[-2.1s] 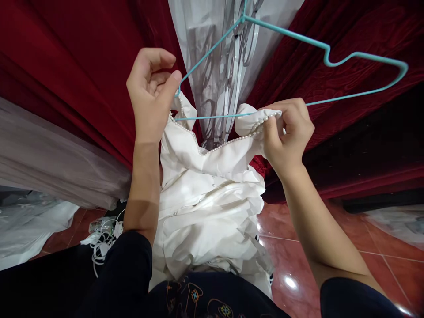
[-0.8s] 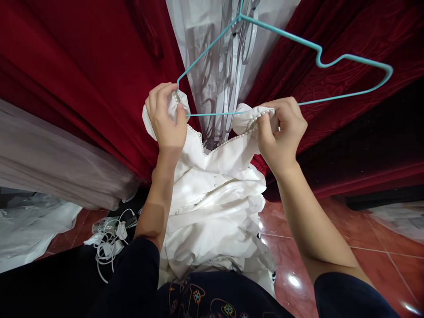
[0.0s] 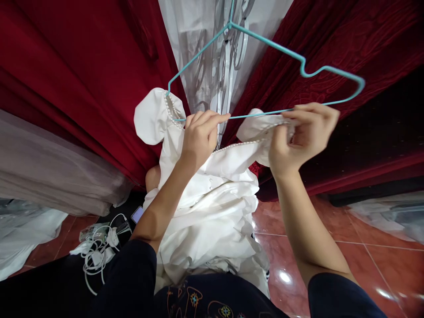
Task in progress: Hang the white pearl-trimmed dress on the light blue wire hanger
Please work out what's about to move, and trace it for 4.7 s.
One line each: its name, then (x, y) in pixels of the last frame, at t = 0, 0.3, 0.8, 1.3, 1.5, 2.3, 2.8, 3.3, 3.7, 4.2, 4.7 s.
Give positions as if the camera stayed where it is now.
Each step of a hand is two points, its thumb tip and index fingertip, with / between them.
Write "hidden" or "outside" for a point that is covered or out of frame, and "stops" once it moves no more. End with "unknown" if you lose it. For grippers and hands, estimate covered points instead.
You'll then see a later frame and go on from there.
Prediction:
light blue wire hanger: (245, 74) (234, 75) (231, 76) (228, 78) (224, 77) (229, 75) (230, 74) (233, 76) (227, 74) (228, 73) (222, 74)
left hand: (211, 124)/(228, 120) (204, 122)/(221, 121) (201, 124)/(221, 122) (205, 126)/(223, 124) (199, 127)/(219, 124) (167, 98)/(155, 76) (126, 111)/(134, 103) unknown
right hand: (286, 125)/(284, 123) (332, 95)/(353, 87) (324, 86)/(330, 76) unknown

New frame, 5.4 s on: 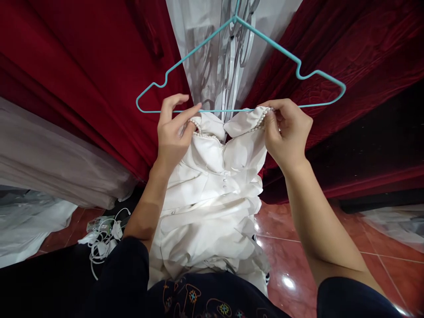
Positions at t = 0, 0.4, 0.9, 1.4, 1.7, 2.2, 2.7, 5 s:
light blue wire hanger: (238, 71) (243, 70) (247, 69) (248, 68) (240, 70) (231, 73) (230, 72) (237, 71)
left hand: (187, 123)/(199, 111) (148, 124)/(143, 122) (170, 66)/(171, 64) (213, 117)/(221, 119) (213, 118)/(219, 124) (212, 119)/(215, 129) (211, 122)/(217, 127) unknown
right hand: (268, 112)/(256, 112) (270, 113)/(259, 111) (270, 113)/(259, 112) (272, 116)/(261, 112) (330, 116)/(348, 103) (317, 61)/(339, 37) (243, 129)/(233, 120) (245, 124)/(230, 114)

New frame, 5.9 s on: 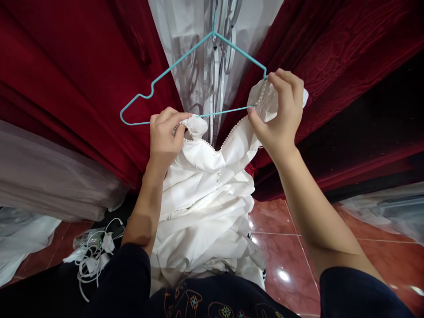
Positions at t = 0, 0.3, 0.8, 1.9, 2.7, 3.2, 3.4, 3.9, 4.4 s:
white pearl-trimmed dress: (207, 198) (205, 198) (204, 202) (196, 203) (203, 198) stops
light blue wire hanger: (211, 78) (208, 77) (209, 78) (235, 82) (232, 77) (218, 80) (216, 80) stops
left hand: (180, 125)/(191, 118) (176, 124)/(188, 118) (178, 126)/(191, 120) (134, 79)/(127, 72) (201, 127)/(221, 120) (195, 129)/(216, 123) (200, 129)/(217, 126) (201, 135)/(212, 126) (201, 129)/(213, 123)
right hand: (249, 108)/(266, 76) (275, 90)/(272, 78) (283, 132)/(276, 128) (247, 119)/(239, 122) (273, 129)/(269, 119) (329, 84)/(351, 80) (316, 67)/(333, 54) (232, 132)/(226, 128) (223, 130)/(216, 124)

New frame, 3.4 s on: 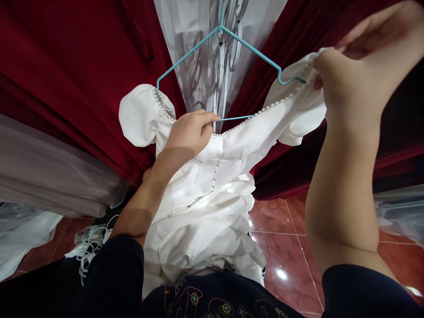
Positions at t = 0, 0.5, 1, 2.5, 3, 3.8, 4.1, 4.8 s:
left hand: (204, 126)/(221, 124) (204, 132)/(215, 124) (205, 126)/(216, 121) (140, 137)/(138, 138) (161, 129)/(173, 125) (183, 127)/(198, 123) (187, 127)/(201, 124) (181, 124)/(196, 121)
right hand: (324, 64)/(342, 50) (236, 130)/(230, 125) (226, 128)/(219, 121) (227, 117)/(230, 117) (221, 117)/(224, 117) (295, 84)/(291, 79) (278, 83)/(283, 67) (283, 125)/(285, 122)

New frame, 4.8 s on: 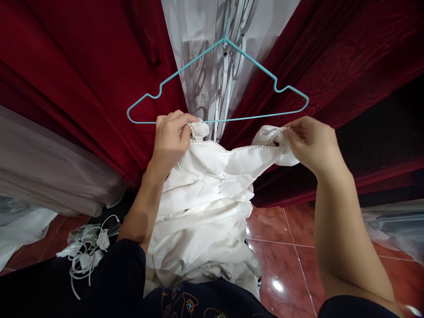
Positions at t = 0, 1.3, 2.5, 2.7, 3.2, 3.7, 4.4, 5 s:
white pearl-trimmed dress: (207, 205) (197, 204) (203, 199) (203, 197) (205, 199) (206, 200) (201, 200) (205, 200)
light blue wire hanger: (221, 85) (236, 85) (229, 84) (231, 84) (229, 85) stops
left hand: (184, 128)/(199, 125) (112, 73)/(111, 94) (200, 126)/(218, 124) (202, 125)/(218, 124) (198, 127)/(215, 125) (200, 128)/(217, 127) (202, 129)/(216, 126) (193, 122)/(200, 108)
right hand: (283, 134)/(285, 131) (251, 121)/(245, 124) (270, 130)/(283, 113) (310, 111)/(351, 104) (328, 75)/(356, 63) unknown

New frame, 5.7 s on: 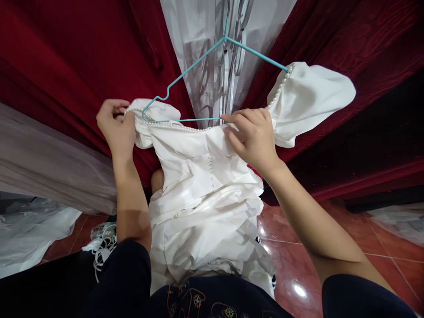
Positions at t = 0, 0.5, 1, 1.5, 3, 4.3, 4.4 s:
light blue wire hanger: (227, 81) (223, 81) (224, 79) (225, 79) (245, 82) (231, 82) (230, 83)
left hand: (129, 115)/(129, 108) (189, 121)/(197, 117) (192, 123)/(195, 126) (192, 123)/(197, 125) (164, 66)/(165, 53) (204, 126)/(224, 124) (203, 127)/(222, 124)
right hand: (229, 130)/(221, 121) (227, 134)/(220, 121) (315, 86)/(306, 68) (333, 111)/(341, 102) (262, 116)/(259, 115) unknown

